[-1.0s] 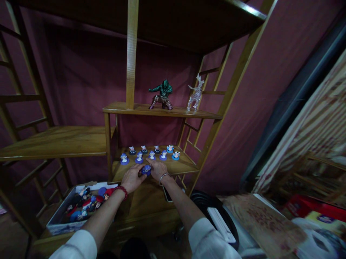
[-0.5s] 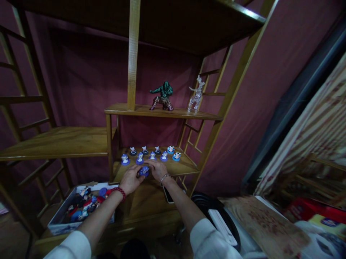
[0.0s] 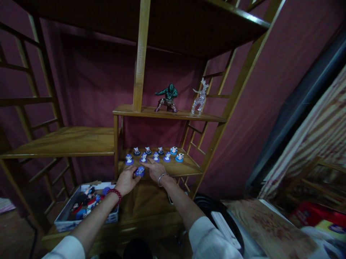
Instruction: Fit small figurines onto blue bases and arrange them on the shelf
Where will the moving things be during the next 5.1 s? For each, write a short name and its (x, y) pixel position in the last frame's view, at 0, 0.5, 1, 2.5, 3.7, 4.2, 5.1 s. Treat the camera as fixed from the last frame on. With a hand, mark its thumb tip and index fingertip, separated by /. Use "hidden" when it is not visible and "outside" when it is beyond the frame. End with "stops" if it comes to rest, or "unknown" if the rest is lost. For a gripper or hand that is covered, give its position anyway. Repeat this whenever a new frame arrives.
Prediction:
right hand: (151, 169)/(141, 162) (150, 170)/(141, 162) (150, 170)/(142, 162) (166, 162)/(171, 156) (166, 160)/(171, 158) (167, 163)/(171, 159) (154, 162)/(159, 157)

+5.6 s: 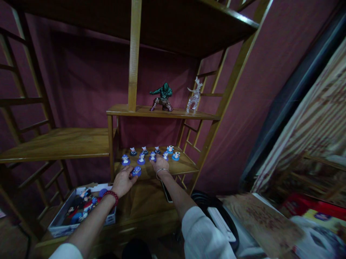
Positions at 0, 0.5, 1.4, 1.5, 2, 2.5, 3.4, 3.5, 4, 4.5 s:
right hand: (152, 160)/(155, 157) (153, 160)/(156, 157) (151, 164)/(151, 161) (148, 164)/(148, 161) (141, 164)/(145, 159) (139, 164)/(143, 158) (141, 164)/(145, 159) (141, 164)/(144, 158) (140, 165)/(144, 157) (147, 163)/(145, 159)

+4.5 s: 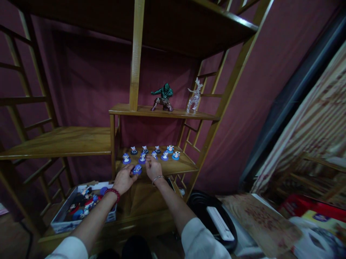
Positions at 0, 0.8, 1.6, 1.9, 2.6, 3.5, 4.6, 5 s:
left hand: (136, 174)/(137, 168) (135, 174)/(134, 161) (130, 170)/(132, 164) (128, 168)/(132, 163) (130, 169)/(134, 162) (129, 171)/(134, 165) (128, 178)/(135, 173) (126, 179)/(131, 170)
right hand: (148, 162)/(146, 157) (138, 177)/(139, 161) (139, 176)/(139, 163) (139, 176)/(139, 163) (139, 176)/(140, 163) (139, 176)/(140, 163) (138, 174)/(139, 163) (134, 173)/(136, 162)

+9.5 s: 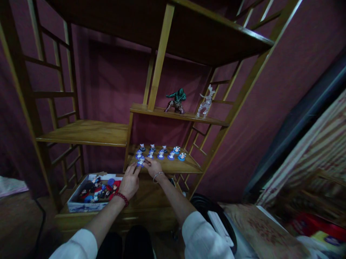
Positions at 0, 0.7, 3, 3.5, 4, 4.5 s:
left hand: (135, 175)/(143, 166) (135, 177)/(143, 166) (135, 150)/(140, 155) (135, 150)/(141, 154) (136, 151)/(140, 155) (139, 161)/(140, 158)
right hand: (143, 164)/(142, 160) (144, 166)/(143, 160) (148, 161)/(141, 161) (148, 162)/(141, 159) (149, 162)/(141, 159) (157, 165)/(150, 161)

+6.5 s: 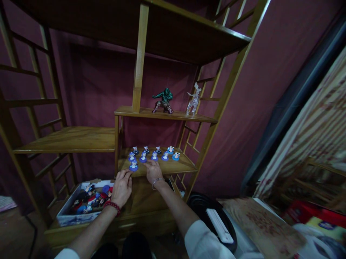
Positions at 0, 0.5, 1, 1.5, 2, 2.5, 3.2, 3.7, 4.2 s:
left hand: (130, 178)/(135, 172) (129, 180)/(134, 172) (129, 181)/(134, 172) (128, 180)/(133, 170) (129, 179)/(132, 169) (127, 183)/(132, 171) (123, 195)/(131, 179) (114, 206)/(124, 192) (101, 213)/(111, 203)
right hand: (148, 169)/(143, 164) (155, 169)/(150, 164) (148, 171)/(144, 166) (135, 170)/(136, 164) (135, 169)/(136, 164) (136, 170)/(136, 164) (138, 180)/(134, 174) (122, 198)/(115, 192) (110, 206)/(101, 201)

